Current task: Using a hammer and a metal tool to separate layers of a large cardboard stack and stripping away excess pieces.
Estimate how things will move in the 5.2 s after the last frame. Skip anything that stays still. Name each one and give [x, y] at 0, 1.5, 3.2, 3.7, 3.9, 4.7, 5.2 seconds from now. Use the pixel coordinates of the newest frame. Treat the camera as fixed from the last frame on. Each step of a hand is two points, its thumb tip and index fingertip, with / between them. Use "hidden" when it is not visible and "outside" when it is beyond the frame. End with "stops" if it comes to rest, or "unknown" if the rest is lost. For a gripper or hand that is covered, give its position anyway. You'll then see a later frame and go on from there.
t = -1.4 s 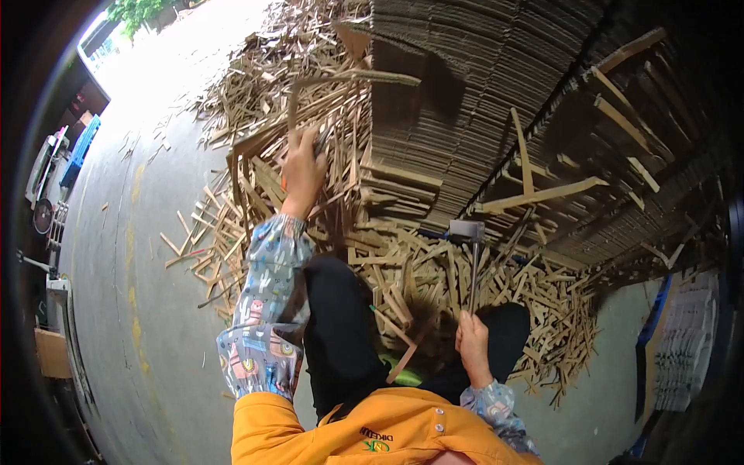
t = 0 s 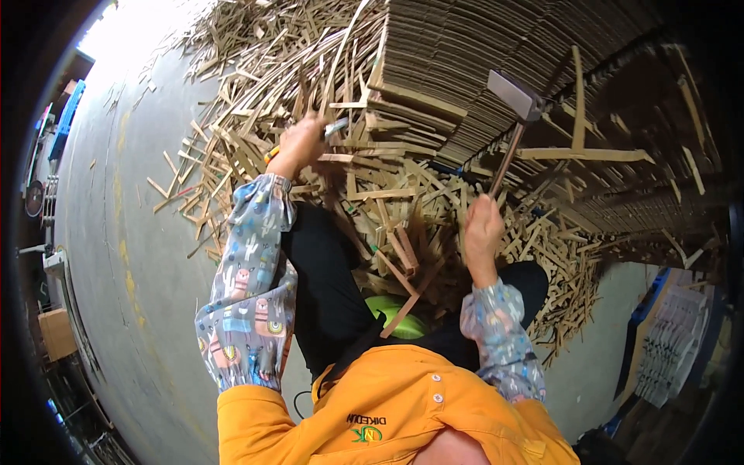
metal hammer: [510, 151] [439, 149] [443, 208] [475, 213] [467, 208] [423, 186] [430, 183]
orange-handled pliers: [307, 139] [287, 118] [369, 109] [324, 146] [361, 144] [338, 187] [336, 162]
left hand: [326, 141]/[326, 128] [294, 105]/[296, 101] [401, 104]/[408, 100] [341, 158]/[343, 155] [382, 143]/[400, 131] [347, 187]/[353, 168] [348, 154]/[348, 145]
right hand: [478, 195]/[468, 215] [433, 195]/[433, 211] [434, 248]/[432, 264] [462, 252]/[458, 270] [456, 249]/[452, 266] [431, 215]/[434, 222] [431, 216]/[435, 230]

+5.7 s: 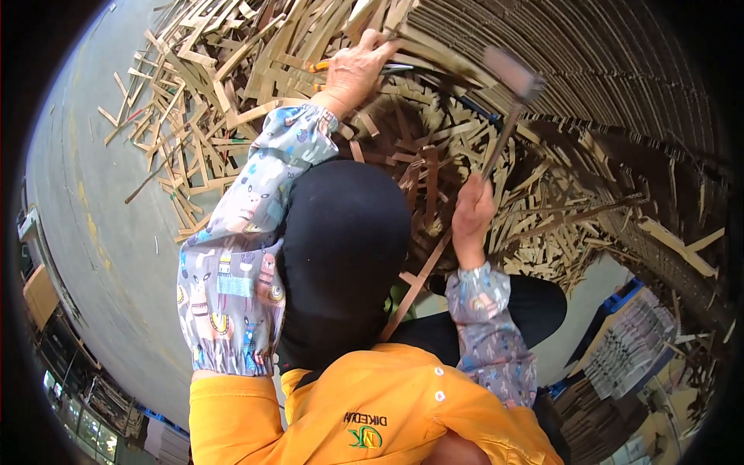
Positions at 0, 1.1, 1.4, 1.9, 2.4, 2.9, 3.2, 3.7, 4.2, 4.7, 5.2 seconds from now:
metal hammer: [506, 130] [465, 137] [453, 142] [479, 127] [445, 140] [461, 116] [448, 117] [475, 134] [461, 139] [480, 160] [540, 213]
orange-handled pliers: [358, 67] [347, 96] [330, 102] [333, 101] [339, 104] [330, 107] [333, 103] [387, 87] [393, 88] [301, 93] [305, 38]
left hand: [377, 68]/[395, 55] [360, 96]/[378, 81] [349, 98]/[364, 79] [351, 98]/[370, 77] [356, 98]/[380, 76] [351, 102]/[368, 80] [354, 102]/[375, 78] [401, 60]/[388, 61] [397, 58]/[395, 64] [316, 62]/[302, 64] outside
right hand: [469, 176]/[463, 190] [457, 179]/[455, 183] [449, 186]/[449, 194] [460, 167]/[459, 167] [459, 170]/[460, 174] [459, 165]/[459, 166] [456, 162]/[459, 165] [464, 173]/[463, 183] [460, 174]/[461, 187] [466, 197]/[459, 207] [509, 251]/[490, 260]

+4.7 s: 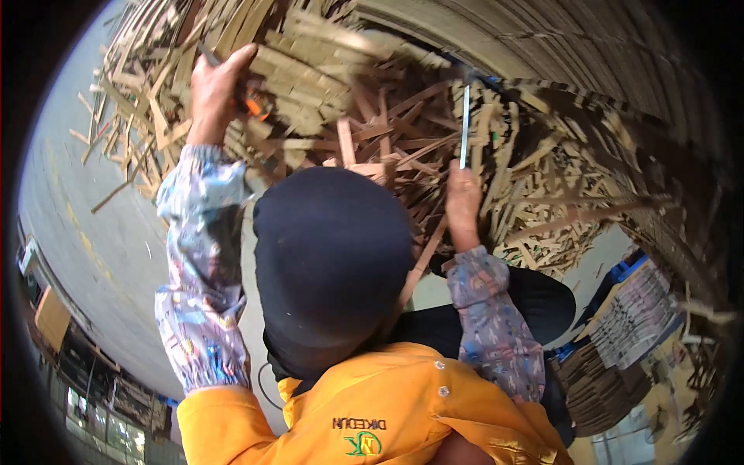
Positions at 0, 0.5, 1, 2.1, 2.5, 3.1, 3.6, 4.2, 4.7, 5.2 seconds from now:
metal hammer: [465, 123] [539, 193] [583, 189] [572, 200] [554, 193] [609, 248] [577, 193] [487, 167] [482, 171] [496, 163]
orange-handled pliers: [235, 86] [150, 64] [473, 172] [687, 178] [605, 14] [617, 54] hidden hidden hidden hidden
right hand: [451, 168]/[444, 178] [502, 238]/[480, 247] [546, 220]/[536, 215] [529, 222]/[506, 223] [524, 225]/[501, 230] [555, 225]/[528, 226] [541, 212]/[520, 216] [481, 197]/[470, 205] [461, 193]/[456, 192] [471, 192]/[465, 192]

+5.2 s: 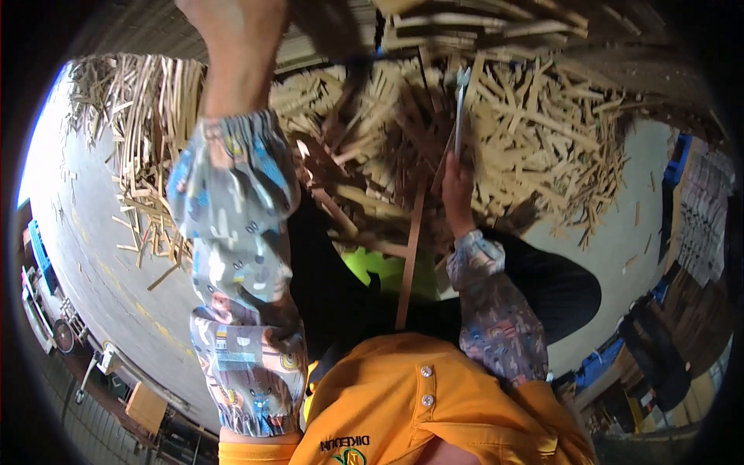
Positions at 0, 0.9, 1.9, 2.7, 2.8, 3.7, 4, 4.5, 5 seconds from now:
metal hammer: [459, 116] [481, 100] [618, 121] [500, 124] [547, 94] [612, 113] [638, 88] [612, 90] [646, 105]
right hand: [449, 155]/[449, 159] [473, 148]/[462, 160] [559, 146]/[536, 169] [495, 161]/[485, 182] [528, 157]/[506, 178] [590, 169]/[560, 194] [620, 149]/[590, 168] [602, 146]/[581, 176] [634, 158]/[613, 191]

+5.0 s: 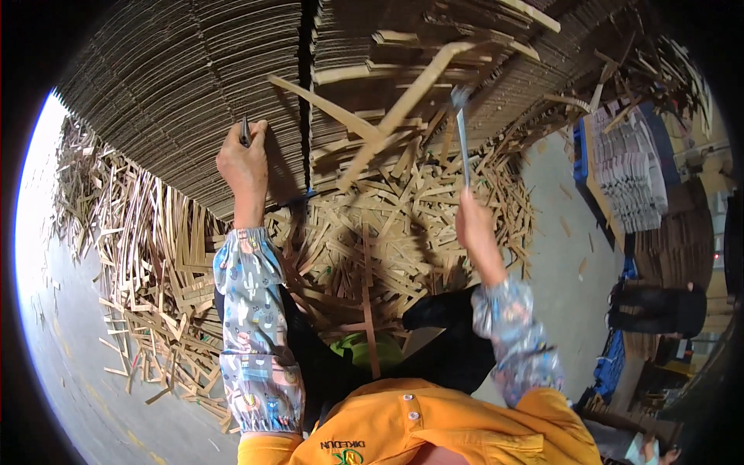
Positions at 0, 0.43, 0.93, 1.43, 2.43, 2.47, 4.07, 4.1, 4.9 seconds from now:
metal hammer: [463, 144] [465, 130] [470, 139] [454, 167] [580, 95] [618, 89] [655, 71] [586, 45] hidden
orange-handled pliers: [245, 135] [244, 134] [248, 135] [250, 132] [245, 136] [241, 138] [308, 251] [310, 251] [302, 253]
left hand: [264, 120]/[255, 128] [261, 121]/[254, 129] [265, 119]/[258, 128] [262, 121]/[255, 130] [258, 123]/[247, 131] [256, 125]/[245, 132] [315, 226]/[317, 225] stops
right hand: [471, 182]/[469, 212] [468, 183]/[466, 210] [481, 177]/[477, 204] [465, 200]/[466, 228] [568, 149]/[555, 186] [594, 147]/[575, 185] [612, 109]/[572, 139] [573, 117]/[545, 154] [624, 88]/[597, 127]

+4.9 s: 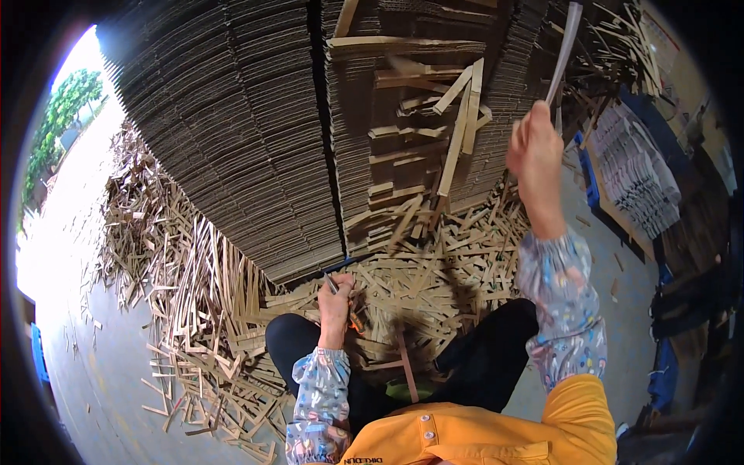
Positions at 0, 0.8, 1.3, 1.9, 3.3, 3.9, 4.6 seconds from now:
metal hammer: [564, 53] [474, 211] [360, 310] [346, 310] [339, 313] stops
orange-handled pliers: [343, 300] [346, 304] [361, 322] [421, 280] [418, 169] [446, 167] [452, 182]
left hand: [349, 278]/[350, 278] [355, 284]/[358, 282] [347, 285]/[352, 291] [332, 284]/[340, 294] stops
right hand: [530, 113]/[522, 152] [483, 242]/[486, 265] [394, 329]/[402, 316] [408, 305]/[408, 298] [416, 184]/[411, 194] [447, 162]/[436, 169] [450, 191]/[445, 200]

